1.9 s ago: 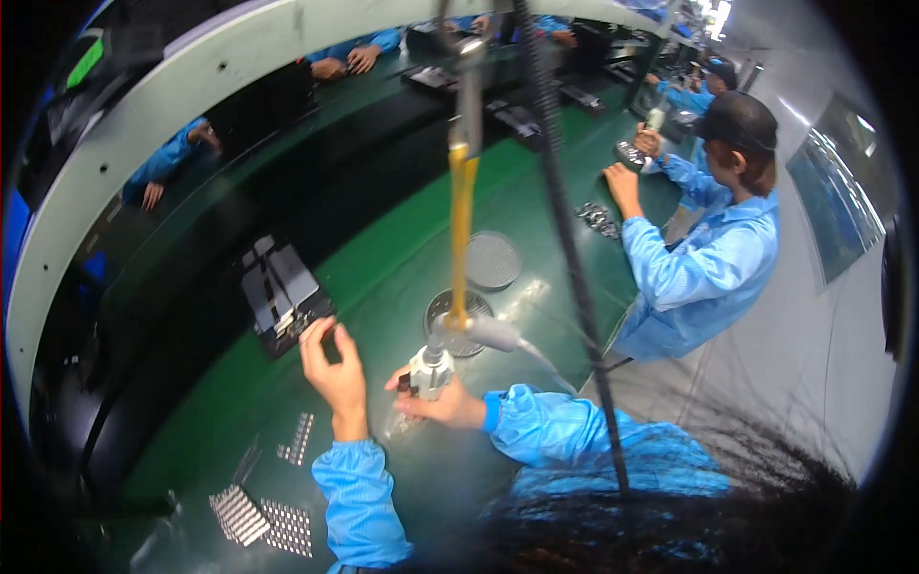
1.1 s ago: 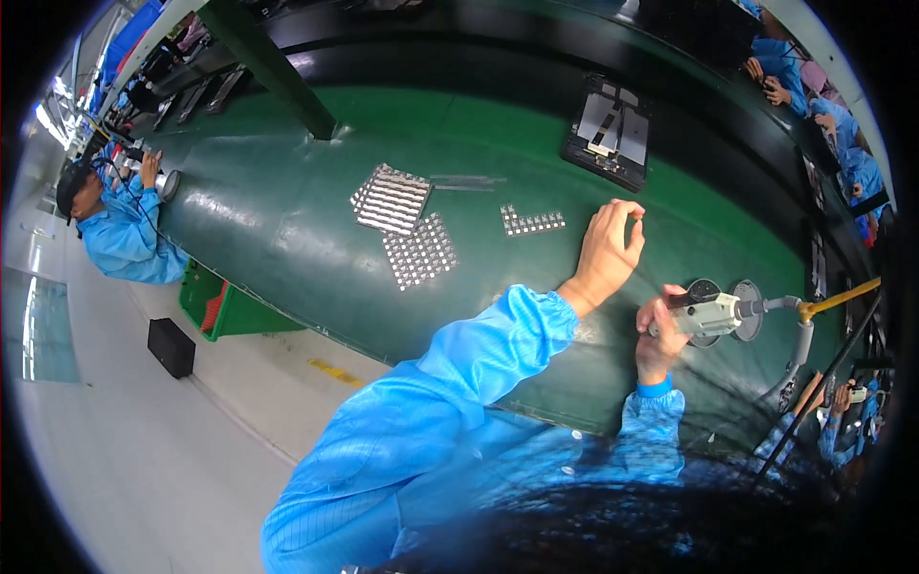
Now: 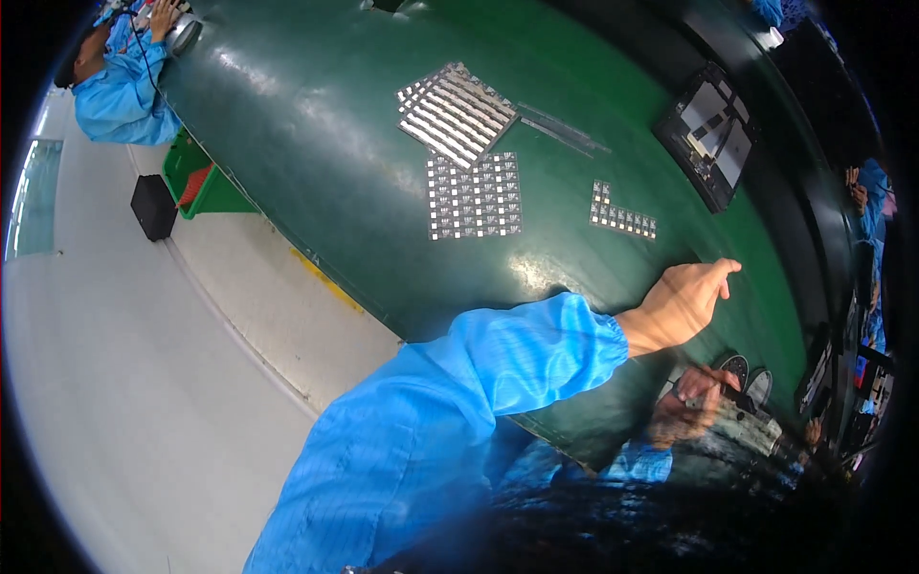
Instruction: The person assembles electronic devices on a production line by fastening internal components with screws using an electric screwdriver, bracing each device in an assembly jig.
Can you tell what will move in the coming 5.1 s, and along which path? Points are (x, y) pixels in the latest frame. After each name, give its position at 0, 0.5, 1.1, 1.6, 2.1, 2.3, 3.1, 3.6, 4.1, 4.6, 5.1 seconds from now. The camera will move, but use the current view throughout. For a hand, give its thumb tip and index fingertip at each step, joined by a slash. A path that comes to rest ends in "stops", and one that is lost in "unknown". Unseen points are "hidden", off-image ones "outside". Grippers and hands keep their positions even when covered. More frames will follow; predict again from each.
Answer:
electric screwdriver: (744, 423) (743, 438) (752, 410) (767, 398) (748, 424) (742, 432) (746, 432) (746, 439) (729, 468) (726, 482) (734, 483)
left hand: (714, 288)/(732, 266) (718, 299)/(729, 280) (716, 309)/(725, 299) (725, 303)/(726, 295) (721, 306)/(725, 297) (718, 310)/(725, 300) unknown
right hand: (710, 394)/(731, 366) (713, 406)/(721, 388) (710, 408)/(725, 389) (716, 398)/(728, 376) (715, 403)/(729, 380) (713, 393)/(728, 372) (703, 413)/(716, 378) (712, 414)/(726, 384) (687, 445)/(699, 422) (691, 453)/(708, 432) (703, 439)/(722, 426)

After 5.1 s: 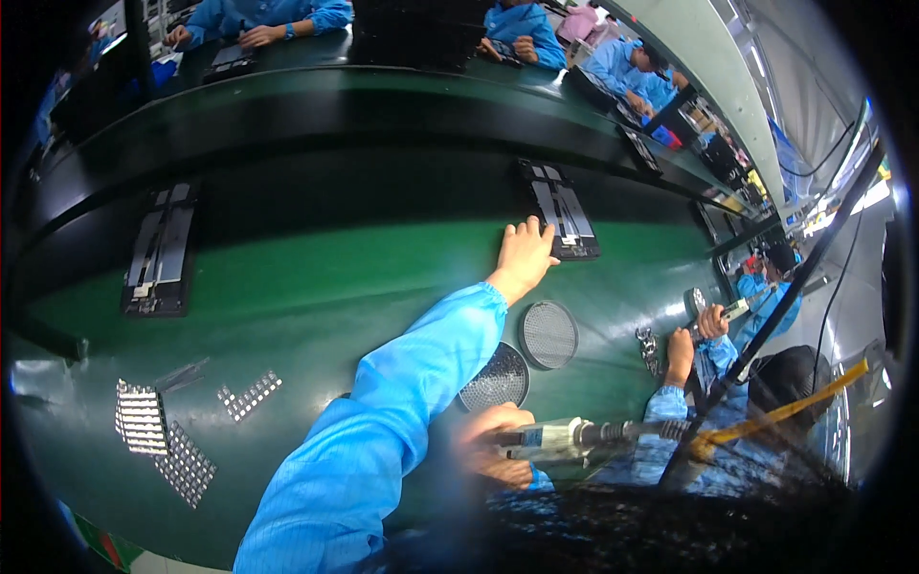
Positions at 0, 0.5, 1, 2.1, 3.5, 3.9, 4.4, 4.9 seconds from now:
electric screwdriver: (553, 439) (546, 397) (594, 397) (591, 383) stops
open black tablet chassis: (559, 210) (542, 202) (385, 347) (372, 385) stops
strip of small circuit boards: (251, 396) (251, 396) (251, 396) (270, 403) stops
tiny circuit board: hidden hidden hidden (235, 390) (327, 432) (324, 439) (327, 443) (331, 445)
left hand: (555, 263)/(547, 228) (533, 218)/(521, 212) (354, 427)/(339, 381) (245, 395)/(235, 385) (328, 441)/(320, 424) (321, 440)/(307, 413) stops
right hand: (457, 460)/(457, 436) (474, 416)/(478, 386) (528, 404)/(536, 377) (537, 384)/(537, 355) (529, 389)/(534, 365) (527, 380)/(542, 358) (524, 374)/(538, 351) (515, 382)/(529, 371)

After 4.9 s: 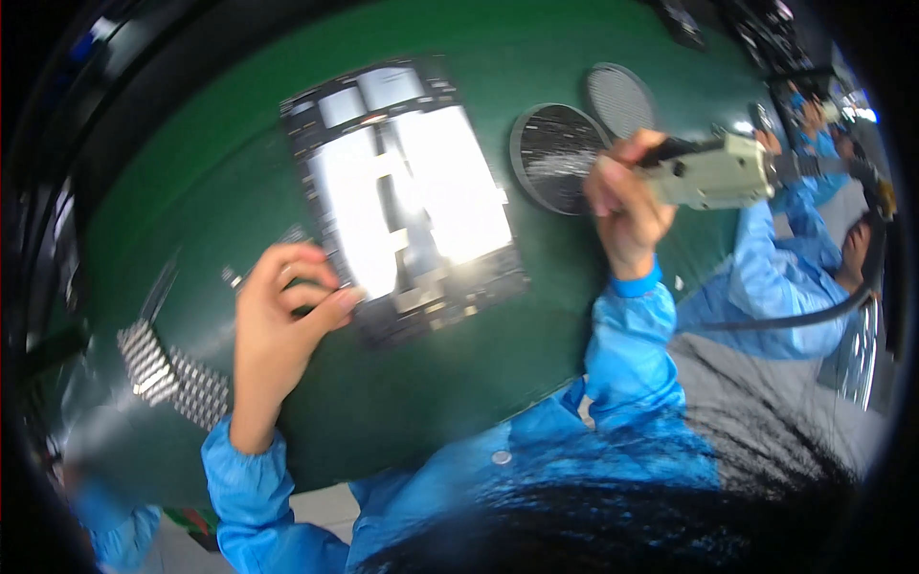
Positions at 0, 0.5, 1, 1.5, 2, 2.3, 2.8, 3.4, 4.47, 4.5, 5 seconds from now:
electric screwdriver: (711, 174) (607, 232) (376, 265) (388, 253) (380, 254) (451, 235) (748, 205) (727, 186) (694, 245) (647, 265) (417, 280)
tiny circuit board: (356, 294) (365, 285) (364, 285) (367, 285) (374, 284) (370, 286) (365, 290) (360, 295) (362, 274) stops
left hand: (348, 297)/(322, 257) (360, 292)/(332, 256) (359, 292)/(335, 252) (360, 291)/(336, 255) (365, 288)/(340, 254) (370, 289)/(342, 255) (361, 292)/(334, 260) (351, 298)/(327, 261) (361, 284)/(337, 257) stops
right hand: (607, 162)/(624, 149) (460, 239)/(452, 129) (328, 250)/(329, 179) (330, 256)/(339, 194) (299, 253)/(311, 223) (321, 243)/(338, 206) (634, 171)/(663, 131) (633, 164)/(654, 135) (548, 234)/(581, 139) (475, 271)/(513, 157) (356, 271)/(349, 206)

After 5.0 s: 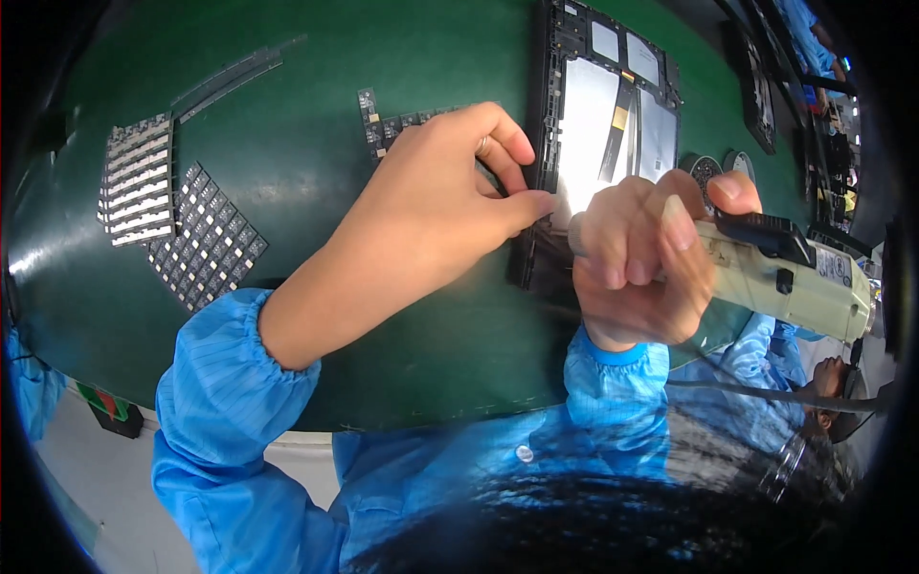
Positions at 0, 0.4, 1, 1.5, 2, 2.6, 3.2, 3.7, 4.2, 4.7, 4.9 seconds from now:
electric screwdriver: (790, 284) (779, 280) (773, 298) (738, 240) (825, 302) (799, 270) (806, 281) (814, 295) (812, 298) (819, 301) (820, 304)
open black tablet chassis: (603, 143) (603, 143) (603, 143) (606, 125) outside outside stops
open black tablet chassis: (755, 89) (755, 89) (755, 89) (755, 89) (755, 89) (786, 102) (768, 74) (651, 236) (620, 223) stops
strip of small circuit boards: (409, 123) (409, 123) (409, 123) (409, 123) (409, 123) (409, 123) (409, 123) (409, 123) (442, 124) (449, 131) (458, 134)
tiny circuit board: hidden hidden hidden hidden hidden hidden hidden (433, 119) (387, 106) (433, 111) (596, 280)
left hand: (543, 205)/(516, 167) (543, 207)/(519, 170) (547, 210)/(537, 164) (516, 327)/(527, 228) (606, 74)/(634, 26) (733, 121)/(741, 88) (744, 66)/(709, 31) (560, 369)/(544, 288) (410, 128)/(369, 80) (406, 120)/(393, 102) (536, 271)/(554, 252)
right hand: (657, 216)/(718, 172) (636, 206)/(690, 177) (629, 220)/(690, 187) (599, 209)/(660, 167) (797, 281)/(806, 257) (776, 245)/(783, 227) (790, 250)/(796, 232) (798, 260)/(803, 235) (792, 260)/(796, 232) (795, 259)/(799, 234) (796, 262)/(801, 239)

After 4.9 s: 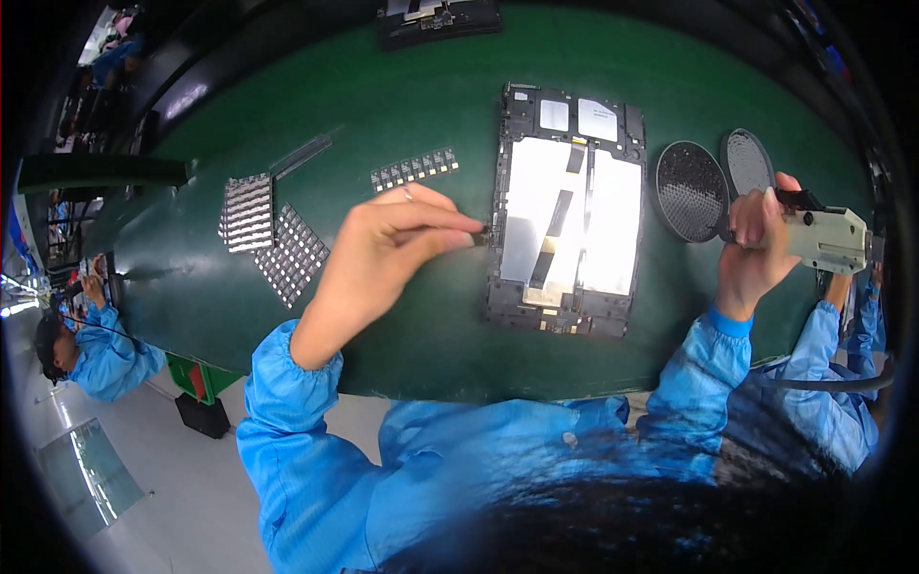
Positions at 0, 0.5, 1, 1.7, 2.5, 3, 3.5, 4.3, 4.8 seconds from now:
electric screwdriver: (824, 237) (819, 236) (817, 234) (824, 247) (813, 240) (812, 234) (806, 224) (641, 259) (618, 244)
tiny circuit board: (481, 235) (492, 242) (501, 258) (496, 259) (499, 265) (495, 261) (494, 263) (503, 271) (502, 270)
left hand: (453, 240)/(469, 228) (476, 246)/(480, 224) (487, 263)/(489, 255) (478, 260)/(465, 236) (482, 272)/(473, 241) (486, 269)/(473, 245) (481, 271)/(470, 246) (514, 284)/(504, 250) (516, 281)/(504, 249)
right hand: (771, 194)/(774, 168) (768, 195)/(770, 166) (770, 193)/(771, 163) (773, 212)/(782, 189) (750, 200)/(761, 193) (750, 204)/(762, 182) (738, 199)/(751, 193) (574, 238)/(588, 187) (568, 235)/(568, 186)

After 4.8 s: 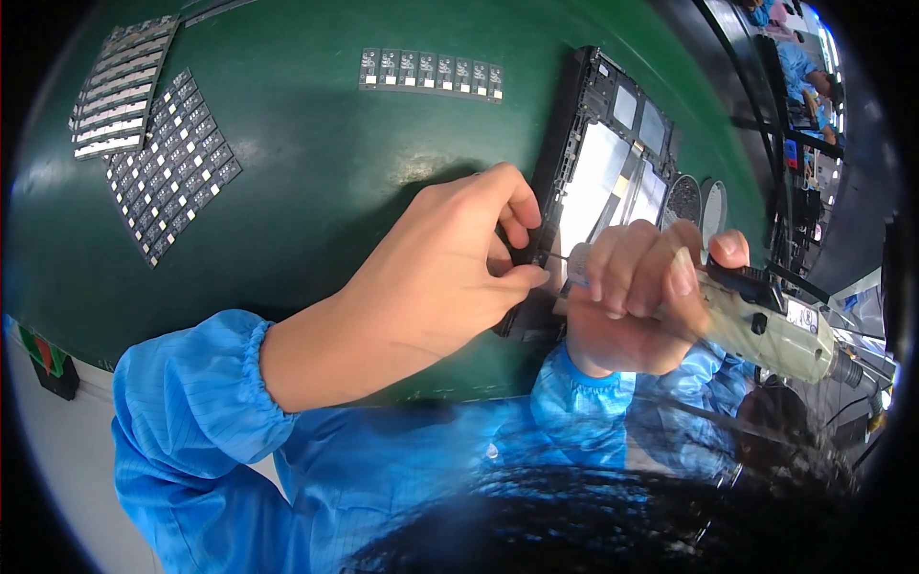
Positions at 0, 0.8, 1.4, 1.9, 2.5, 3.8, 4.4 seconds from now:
electric screwdriver: (768, 327) (762, 334) (761, 326) (755, 320) (764, 314) (771, 377) (746, 372)
tiny circuit board: (541, 265) (540, 268) (540, 267) (513, 267) (502, 266) (541, 261) (544, 267)
left hand: (529, 274)/(523, 228) (529, 279)/(523, 233) (531, 277)/(522, 227) (507, 272)/(493, 226) (493, 270)/(488, 218) (534, 263)/(517, 219) (521, 254)/(515, 222)
right hand: (677, 269)/(730, 237) (671, 268)/(719, 245) (619, 233)/(672, 235) (625, 263)/(684, 215) (741, 264)/(754, 257) (693, 350)/(752, 310) (649, 329)/(713, 289)

